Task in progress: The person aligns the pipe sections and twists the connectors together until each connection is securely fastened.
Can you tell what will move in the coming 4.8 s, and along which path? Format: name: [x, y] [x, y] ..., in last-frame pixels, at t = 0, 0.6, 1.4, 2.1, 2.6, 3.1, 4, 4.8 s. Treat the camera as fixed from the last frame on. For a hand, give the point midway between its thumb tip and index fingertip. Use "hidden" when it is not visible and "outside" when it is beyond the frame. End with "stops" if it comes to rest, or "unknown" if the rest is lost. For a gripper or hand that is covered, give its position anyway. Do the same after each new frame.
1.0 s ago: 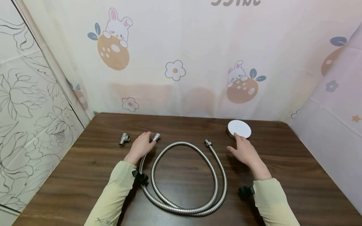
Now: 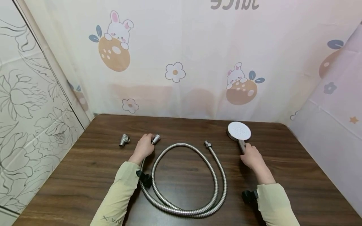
chrome shower head with white face: [240, 137] [239, 138] [237, 138] [233, 130] [230, 125] [226, 123] [222, 119] [218, 117]
left hand: [157, 141] [159, 140] [165, 139] [169, 141] [172, 142] [173, 142] [176, 141] [177, 142]
right hand: [251, 150] [245, 152] [241, 144] [231, 140] [227, 136] [223, 135] [218, 132] [213, 131]

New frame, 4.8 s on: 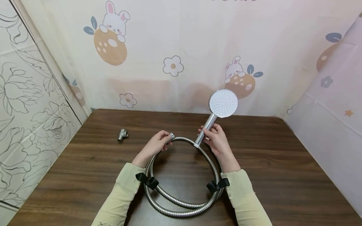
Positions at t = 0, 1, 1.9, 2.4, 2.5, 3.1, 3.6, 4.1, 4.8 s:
left hand: [176, 137] [180, 139] [183, 140] [184, 140] [185, 140] [186, 139] stops
right hand: [212, 126] [208, 125] [207, 123] [205, 122] stops

